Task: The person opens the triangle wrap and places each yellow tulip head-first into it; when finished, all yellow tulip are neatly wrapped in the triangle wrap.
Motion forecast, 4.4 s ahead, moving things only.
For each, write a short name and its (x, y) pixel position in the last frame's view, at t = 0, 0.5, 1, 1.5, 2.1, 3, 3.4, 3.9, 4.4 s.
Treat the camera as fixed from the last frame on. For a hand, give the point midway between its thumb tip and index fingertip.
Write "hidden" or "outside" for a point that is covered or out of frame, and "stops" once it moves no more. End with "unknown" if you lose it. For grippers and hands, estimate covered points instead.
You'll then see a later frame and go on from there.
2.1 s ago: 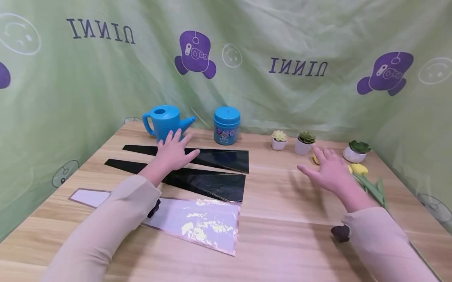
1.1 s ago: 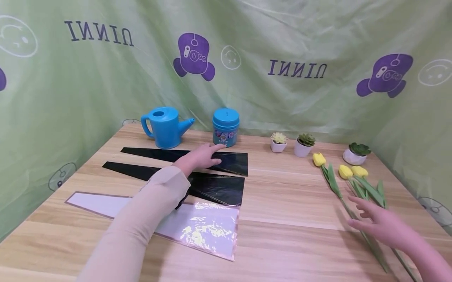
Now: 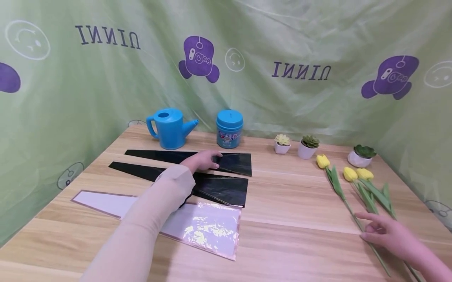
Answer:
yellow tulip with stem: (343, 198) (344, 198) (345, 197) (344, 198) (344, 198) (354, 188) (351, 173) (341, 158) (327, 151)
right hand: (362, 226) (360, 224) (359, 225) (357, 226) (358, 226) (359, 213) (345, 197) (327, 180) (308, 168)

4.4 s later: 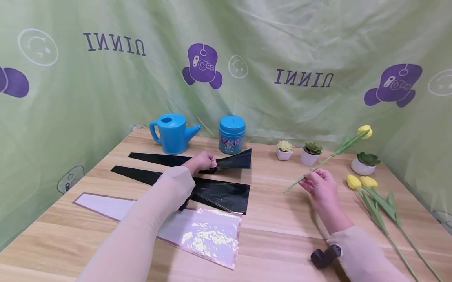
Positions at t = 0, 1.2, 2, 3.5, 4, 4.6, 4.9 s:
yellow tulip with stem: (330, 157) (312, 149) (308, 148) (306, 148) (305, 149) (297, 150) (291, 153)
right hand: (311, 174) (288, 156) (280, 153) (278, 152) (278, 154) (269, 156) (263, 157)

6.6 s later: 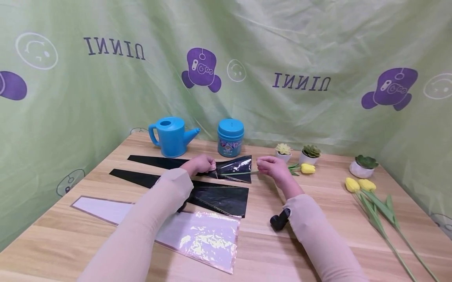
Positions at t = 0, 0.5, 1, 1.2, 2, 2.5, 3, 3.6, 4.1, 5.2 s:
yellow tulip with stem: (264, 171) (265, 170) (267, 172) (266, 170) (259, 168) (249, 170) (249, 176) (250, 175) (248, 175) (230, 170)
right hand: (259, 161) (268, 167) (270, 172) (267, 170) (258, 167) (250, 170) (255, 170) (272, 177) (273, 177) (259, 172)

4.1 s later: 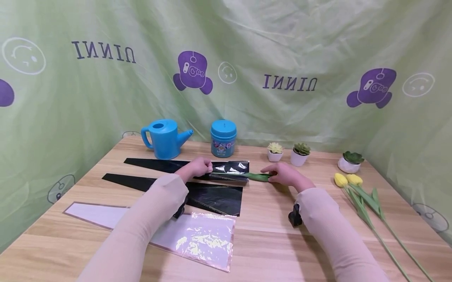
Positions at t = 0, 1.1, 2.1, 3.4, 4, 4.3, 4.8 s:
yellow tulip with stem: (242, 175) (224, 170) (219, 172) (213, 171) (207, 170) (205, 170) (203, 171)
right hand: (266, 176) (252, 171) (246, 169) (258, 172) (252, 171) stops

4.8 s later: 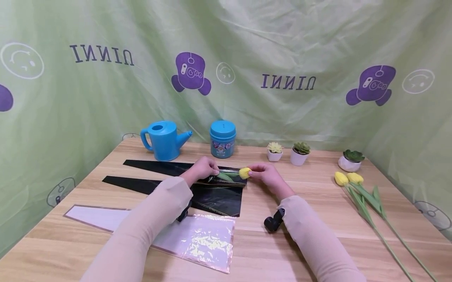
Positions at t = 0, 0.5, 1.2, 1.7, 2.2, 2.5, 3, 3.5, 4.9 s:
yellow tulip with stem: (202, 172) (199, 170) (196, 170) (190, 169) (187, 168) stops
left hand: (218, 173) (220, 167) (220, 166) (219, 166) (216, 164) (212, 159) (210, 178) (204, 189) (201, 195)
right hand: (249, 172) (246, 172) (245, 171) (239, 170) (250, 166) (287, 167) (348, 194) (377, 224) unknown

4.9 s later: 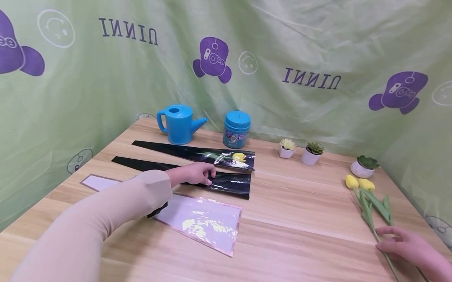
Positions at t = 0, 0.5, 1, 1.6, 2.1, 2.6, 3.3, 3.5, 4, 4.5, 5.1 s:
yellow tulip with stem: hidden (373, 219) (373, 213) (357, 192) (339, 185) (323, 182) (296, 178) (290, 180) (273, 181) (254, 185) (254, 185)

